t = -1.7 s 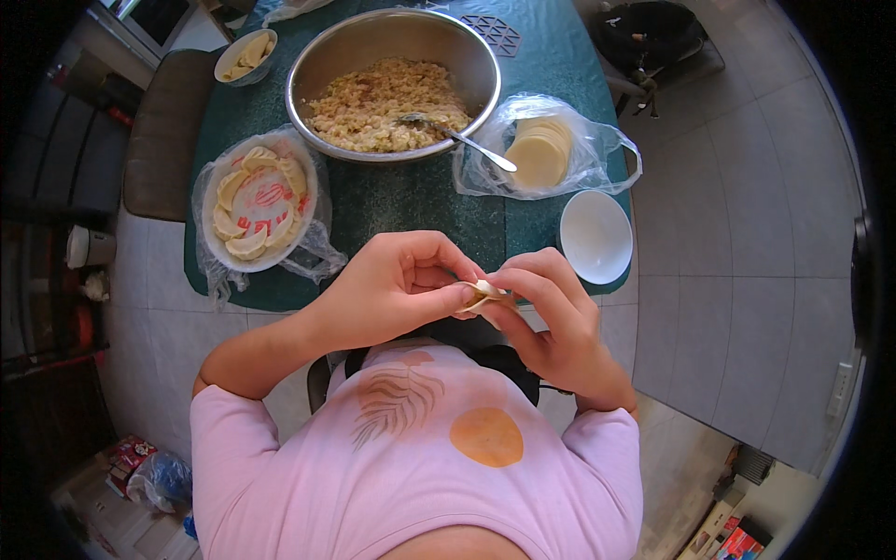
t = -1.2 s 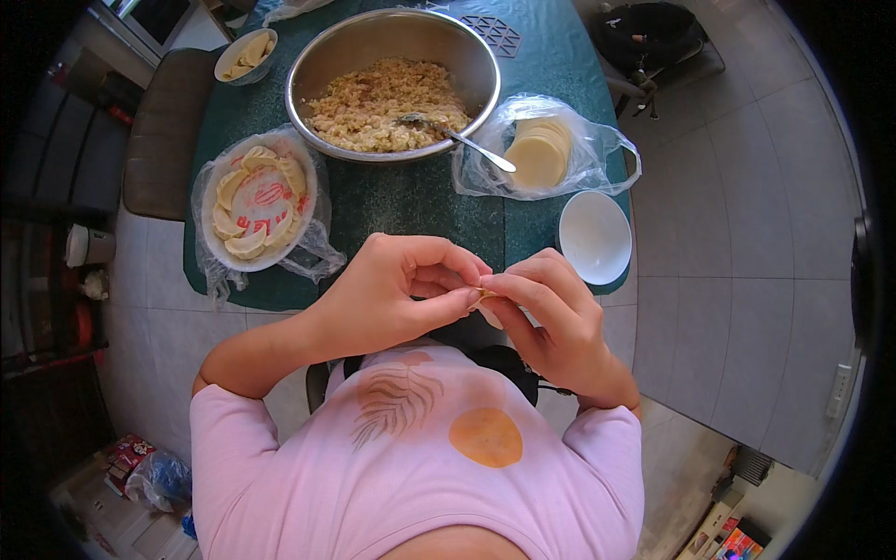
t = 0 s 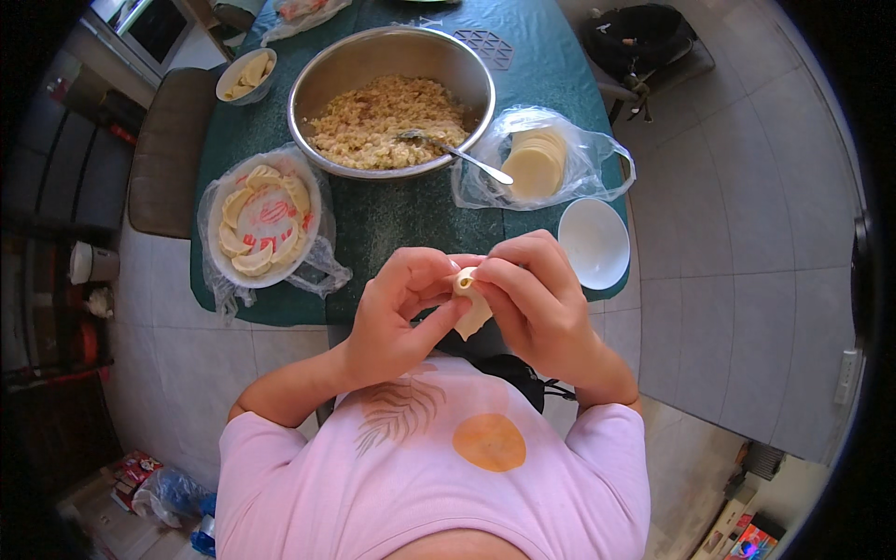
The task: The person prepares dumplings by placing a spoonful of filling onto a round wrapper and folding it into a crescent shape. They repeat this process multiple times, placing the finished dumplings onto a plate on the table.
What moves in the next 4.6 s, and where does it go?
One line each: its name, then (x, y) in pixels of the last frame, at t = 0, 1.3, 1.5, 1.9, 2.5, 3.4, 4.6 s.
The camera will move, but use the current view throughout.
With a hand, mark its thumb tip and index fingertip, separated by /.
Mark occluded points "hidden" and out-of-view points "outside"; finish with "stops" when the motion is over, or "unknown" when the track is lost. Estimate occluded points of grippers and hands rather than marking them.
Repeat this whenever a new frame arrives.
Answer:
crescent dumpling: (470, 302) (279, 260) (263, 228) (269, 205) (251, 223) (244, 211) (244, 211)
round wrapper made into a dumpling: hidden hidden hidden hidden hidden (523, 176) (554, 159)
left hand: (457, 306)/(456, 266) (279, 292)/(265, 244) (260, 261)/(247, 226) (236, 260)/(223, 237) (218, 294)/(207, 277) (229, 236)/(222, 217) (470, 195)/(491, 95)
right hand: (484, 291)/(480, 268) (280, 234)/(294, 244) (257, 211)/(262, 215) (254, 212)/(257, 197) (264, 209)/(247, 209) (526, 168)/(512, 155) (578, 164)/(573, 153)

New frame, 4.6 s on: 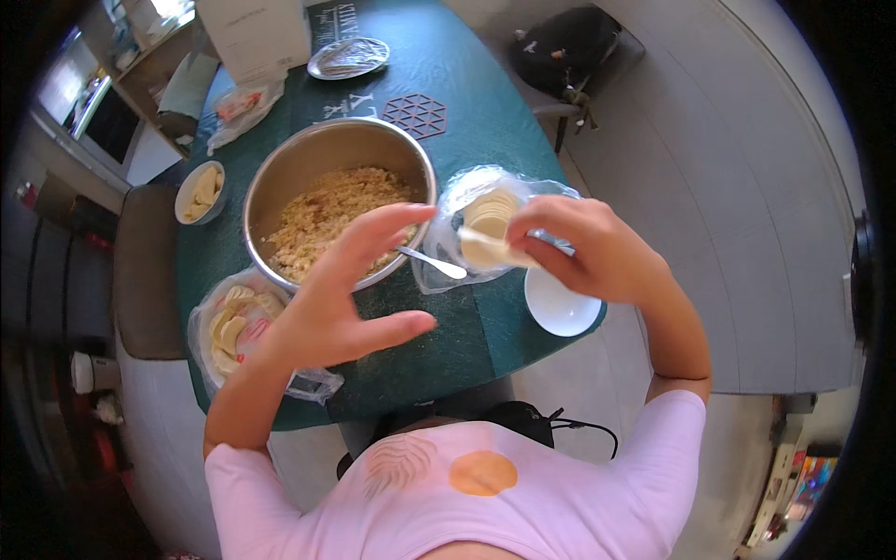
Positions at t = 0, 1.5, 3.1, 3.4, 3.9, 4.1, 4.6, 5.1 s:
round wrapper made into a dumpling: (497, 248) (282, 361) (289, 356) (286, 358) (287, 361) (288, 361) (277, 366) (275, 351)
metal spoon: (417, 256) (303, 243) (323, 257) (344, 253) (342, 217) (363, 237) (348, 235) (371, 218)
left hand: (423, 309)/(420, 206) (269, 351)/(290, 332) (277, 348)/(298, 331) (275, 351)/(294, 331) (277, 356)/(293, 333) (276, 355)/(294, 334) (261, 354)/(279, 337) (252, 333)/(274, 318)
right hand: (521, 244)/(514, 238) (335, 246)/(304, 251) (369, 256)/(337, 253) (400, 261)/(365, 253) (378, 205)/(364, 206) (385, 185)/(384, 198) (379, 229)/(361, 225) (399, 179)/(392, 188)

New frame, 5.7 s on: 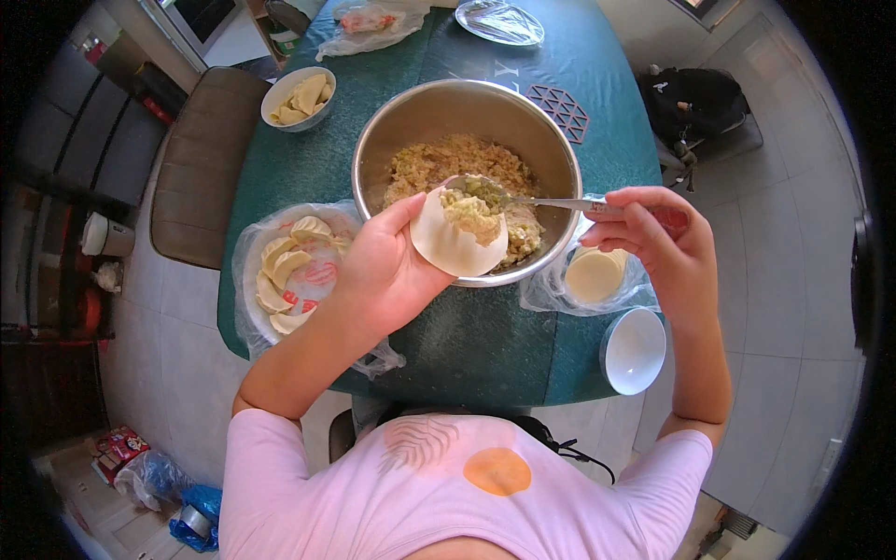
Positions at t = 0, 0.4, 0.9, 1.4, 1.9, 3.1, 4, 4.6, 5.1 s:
round wrapper made into a dumpling: (459, 232) (461, 242) (460, 243) (463, 248) (427, 265) (596, 399) (632, 374) (647, 364) (644, 404)
metal spoon: (543, 202) (521, 256) (537, 282) (520, 283) (520, 258) (546, 296) stops
left hand: (421, 193)/(462, 181) (420, 215)/(462, 195) (415, 222)/(458, 198) (422, 223)/(464, 197) (410, 295)/(433, 227) (572, 430)/(614, 369) (615, 408)/(648, 339) (629, 391)/(661, 337) (627, 421)/(658, 379)
right hand: (635, 209)/(607, 196) (599, 329)/(585, 309) (603, 352)/(597, 332) (586, 360)/(575, 335) (565, 314)/(549, 291) (636, 385)/(619, 371) (675, 380)/(670, 366) (668, 371)/(664, 348) (688, 382)/(680, 370)

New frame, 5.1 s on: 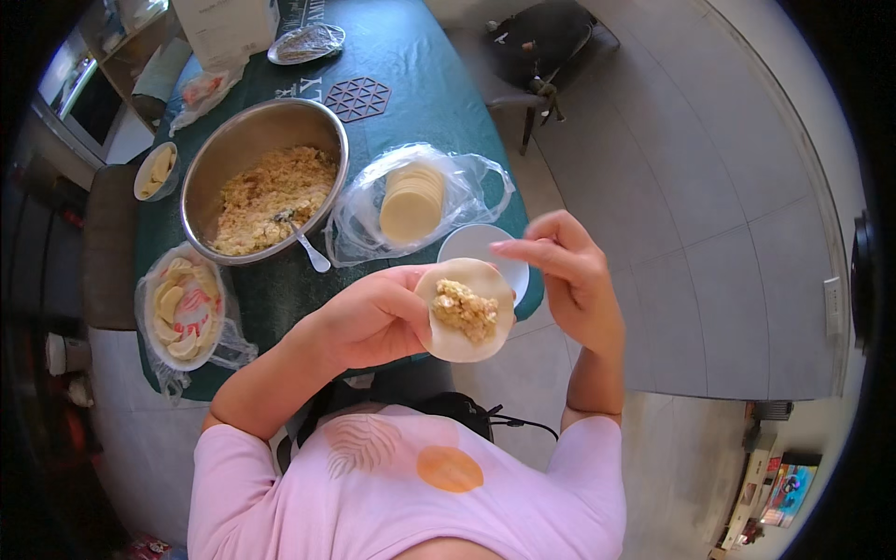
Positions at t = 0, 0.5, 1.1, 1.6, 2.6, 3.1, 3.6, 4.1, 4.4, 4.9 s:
round wrapper made into a dumpling: (465, 309) (455, 301) (419, 319) (407, 316) (401, 328) stops
left hand: (434, 330)/(485, 279) (423, 326)/(475, 269) (417, 322)/(441, 284) (426, 312)/(429, 296) (419, 317)/(422, 307) (424, 326)/(425, 314) (414, 326)/(417, 316) (408, 323)/(412, 311) (410, 334)/(411, 322) (401, 325)/(406, 306)
right hand: (544, 273)/(499, 256) (534, 272)/(495, 269) (473, 320)/(470, 308) (452, 317)/(460, 297) (446, 328)/(450, 312) (444, 325)/(445, 311) (441, 335)/(439, 317) (443, 334)/(440, 312) (438, 340)/(432, 322) (434, 338)/(432, 316)

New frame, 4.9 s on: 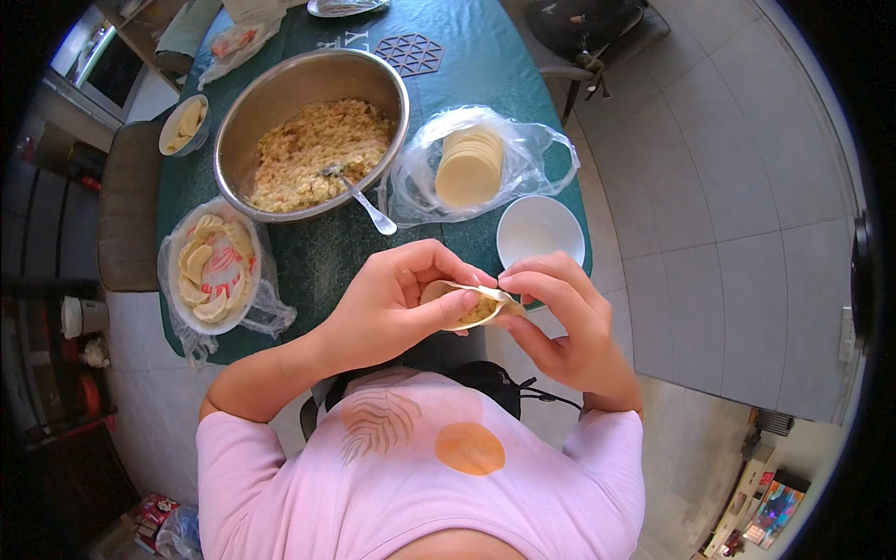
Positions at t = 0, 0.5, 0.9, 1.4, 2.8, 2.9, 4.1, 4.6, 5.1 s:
round wrapper made into a dumpling: (469, 304) (467, 297) (468, 297) (474, 295) (464, 290) (464, 292) (463, 309) (464, 307) (393, 296)
left hand: (472, 300)/(477, 279) (473, 302)/(473, 285) (470, 299)/(476, 279) (468, 293)/(470, 275) (461, 303)/(457, 257) (460, 304)/(457, 259) (453, 318)/(454, 280) (456, 315)/(449, 268) (377, 282)/(385, 252)
right hand: (504, 315)/(510, 294) (502, 306)/(502, 286) (498, 310)/(497, 290) (495, 302)/(496, 282) (480, 281)/(476, 258) (480, 282)/(475, 259) (476, 303)/(470, 275) (475, 302)/(473, 277) (458, 286)/(449, 267)

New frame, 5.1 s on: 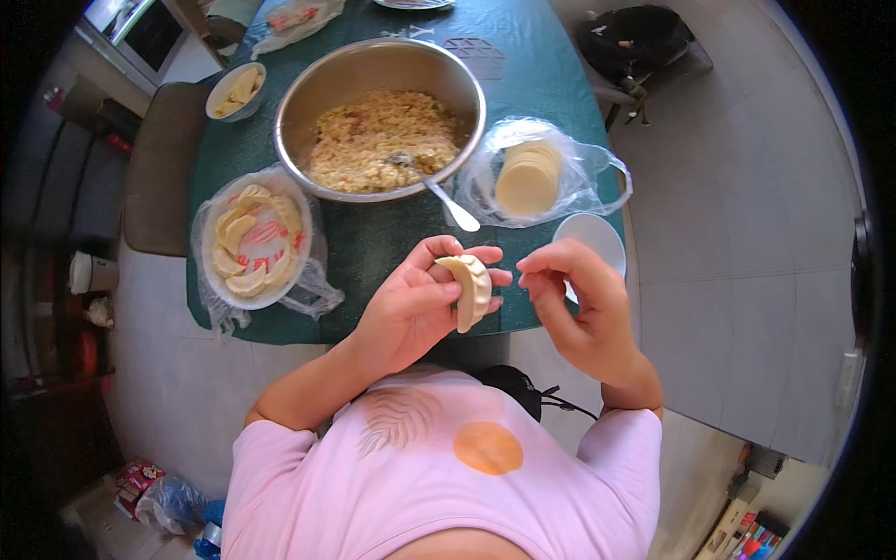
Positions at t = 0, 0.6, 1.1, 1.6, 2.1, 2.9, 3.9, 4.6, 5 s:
round wrapper made into a dumpling: (469, 290) (339, 310) (248, 250) stops
left hand: (452, 274)/(461, 246) (335, 304)/(329, 290) (123, 521)/(129, 500) (192, 456)/(180, 448) (229, 459)/(220, 448) (442, 386)/(459, 373) (522, 181)/(521, 181) (528, 183)/(522, 177) (527, 189)/(515, 176)
right hand: (529, 287)/(526, 268) (343, 316)/(345, 293) (242, 242)/(249, 228) (261, 245)/(248, 246) (283, 240)/(261, 227) (530, 176)/(518, 162) (536, 188)/(531, 179) (540, 191)/(535, 178) (539, 185)/(538, 172)

